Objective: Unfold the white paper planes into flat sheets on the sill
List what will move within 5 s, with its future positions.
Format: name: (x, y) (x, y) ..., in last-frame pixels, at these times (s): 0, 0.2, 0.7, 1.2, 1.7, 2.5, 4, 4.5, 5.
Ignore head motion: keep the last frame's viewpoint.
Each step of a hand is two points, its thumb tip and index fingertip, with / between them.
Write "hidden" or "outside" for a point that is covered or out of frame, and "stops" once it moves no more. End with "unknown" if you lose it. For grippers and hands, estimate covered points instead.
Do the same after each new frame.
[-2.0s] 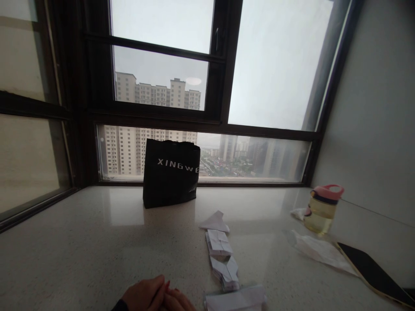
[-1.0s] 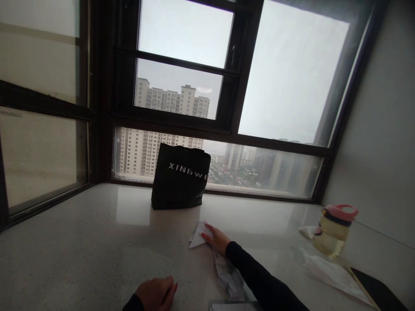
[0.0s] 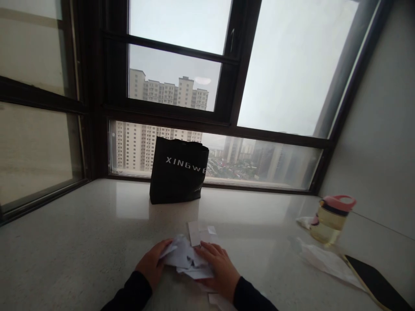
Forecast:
pile of folded white paper planes: (187, 257) (179, 259) (197, 269) (185, 267) (185, 260) (186, 275) (183, 253) (177, 245) (182, 252)
left hand: (162, 257)/(172, 241) (160, 243)/(163, 230) (177, 276)/(178, 242) (169, 259)/(177, 241) (162, 255)/(162, 236) (158, 253)/(161, 235) (163, 247)/(161, 226) (167, 261)/(170, 229) (177, 258)/(180, 233)
right hand: (201, 283)/(196, 252) (193, 252)/(186, 246) (235, 300)/(225, 244) (210, 267)/(199, 252) (203, 247)/(205, 226) outside/(207, 261) (204, 258)/(206, 230) (181, 269)/(185, 238) (220, 242)/(214, 226)

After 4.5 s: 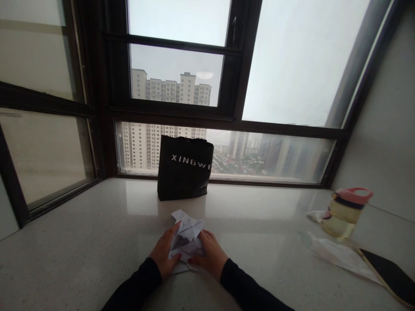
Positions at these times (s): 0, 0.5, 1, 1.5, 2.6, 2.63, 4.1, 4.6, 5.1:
pile of folded white paper planes: (185, 238) (191, 245) (141, 252) (123, 250) (123, 250) (123, 250) hidden (174, 250) (155, 251)
left hand: (177, 253)/(178, 224) (186, 251)/(188, 227) (193, 251)/(194, 237) (190, 266)/(193, 244) (192, 275)/(195, 254) (192, 275)/(195, 254) unknown
right hand: (191, 261)/(193, 232) (227, 236)/(221, 221) (230, 243)/(221, 229) (204, 262)/(200, 240) unknown

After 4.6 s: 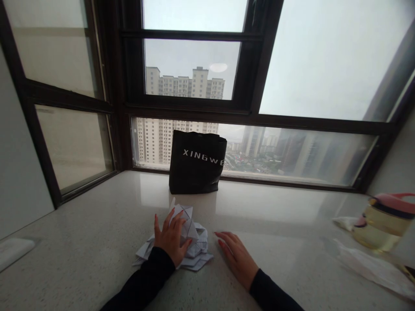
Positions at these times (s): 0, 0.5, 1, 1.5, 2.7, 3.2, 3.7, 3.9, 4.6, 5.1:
pile of folded white paper planes: (185, 242) (167, 240) stops
square folded white paper: hidden (214, 250) (214, 247) (216, 244) (210, 255) (209, 259) (211, 262) (211, 262) (223, 240) (223, 241)
left hand: (187, 238)/(187, 224) (202, 261)/(218, 253) (176, 230)/(173, 223) (191, 216)/(190, 211) unknown
right hand: (220, 244)/(214, 239) (217, 249)/(211, 249) (220, 244)/(216, 245) (222, 241)/(218, 242) (219, 248)/(214, 236) (215, 254)/(210, 240) (215, 251)/(212, 243) (214, 254)/(213, 259) (227, 236)/(224, 240) (227, 237)/(225, 243)

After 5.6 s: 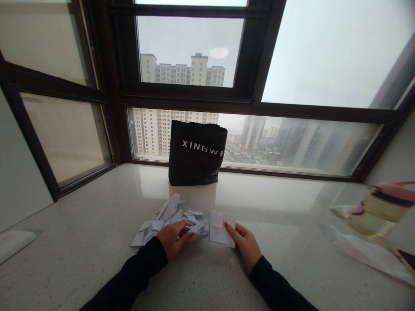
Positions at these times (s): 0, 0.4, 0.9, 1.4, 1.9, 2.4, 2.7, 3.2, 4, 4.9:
pile of folded white paper planes: (182, 225) (185, 223) (182, 221) (184, 244) stops
square folded white paper: (222, 229) (222, 229) (222, 228) (223, 228) (222, 229) (221, 229) (221, 229) (221, 230) (224, 230) (208, 246)
square folded white paper: hidden hidden hidden hidden hidden (154, 217) (153, 226) (160, 228) (192, 226) hidden
left hand: (192, 235)/(193, 229) (180, 216)/(184, 210) (172, 211)/(176, 201) (161, 219)/(168, 213) (160, 220)/(164, 208) (157, 199)/(162, 200) (155, 212)/(165, 205) (159, 205)/(166, 209) (190, 221)/(187, 218) (196, 228)/(203, 228)
right hand: (227, 225)/(224, 231) (227, 225)/(225, 231) (227, 224)/(224, 229) (228, 225)/(225, 230) (227, 225)/(224, 229) (226, 226)/(225, 232) (226, 226)/(227, 235) (226, 227)/(224, 232) (227, 228)/(225, 234) (214, 239)/(214, 246)

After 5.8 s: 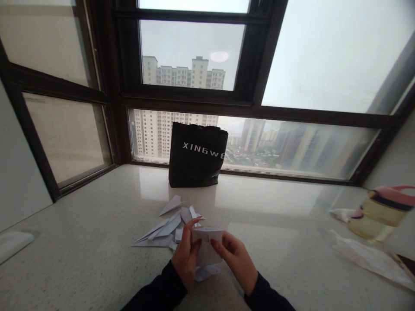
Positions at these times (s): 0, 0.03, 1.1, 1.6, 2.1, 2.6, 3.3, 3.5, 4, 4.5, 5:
square folded white paper: (207, 245) (208, 245) (228, 201) (235, 203) stops
long white paper plane: (197, 254) (197, 254) (197, 254) (197, 254) (197, 256) (200, 263) (228, 221) (245, 215) (233, 216) (213, 231) (216, 232)
long white paper plane: hidden hidden hidden hidden hidden hidden (186, 212) (188, 218) (180, 208) (189, 207) (193, 221)
left hand: (200, 242)/(199, 222) (201, 242)/(199, 222) (176, 234)/(185, 223) (171, 231)/(172, 226) (176, 227)/(175, 219) (171, 224)/(174, 222) (184, 218)/(174, 219) (193, 227)/(180, 221) (182, 219)/(185, 215) (193, 233)/(188, 211) (196, 230)/(190, 215)
right hand: (213, 245)/(207, 241) (213, 244)/(207, 240) (230, 205)/(231, 197) (216, 253)/(209, 233) (203, 253)/(206, 239) (210, 241)/(212, 244) (235, 224)/(236, 227) (238, 224)/(241, 221) (231, 225)/(230, 228) (219, 237)/(214, 233) (222, 232)/(220, 230)

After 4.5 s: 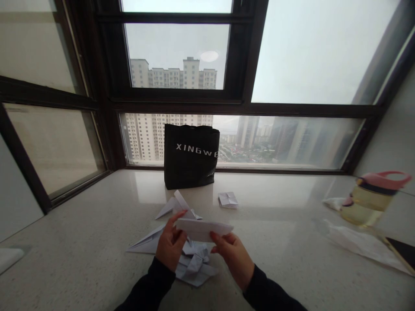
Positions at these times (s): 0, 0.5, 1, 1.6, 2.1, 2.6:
long white paper plane: (205, 230) (208, 230) (205, 231) (207, 238) (217, 221) (219, 225)
long white paper plane: (184, 207) (188, 222) hidden hidden hidden hidden
left hand: (188, 233)/(183, 212) (191, 230)/(185, 215) (199, 244)/(189, 225) (198, 238)/(195, 231) (158, 227)/(164, 220) (192, 240)/(194, 222)
right hand: (214, 235)/(210, 231) (218, 230)/(216, 228) (213, 234)/(211, 230) (215, 237)/(213, 229) (229, 223)/(226, 226) (227, 225)/(225, 229)

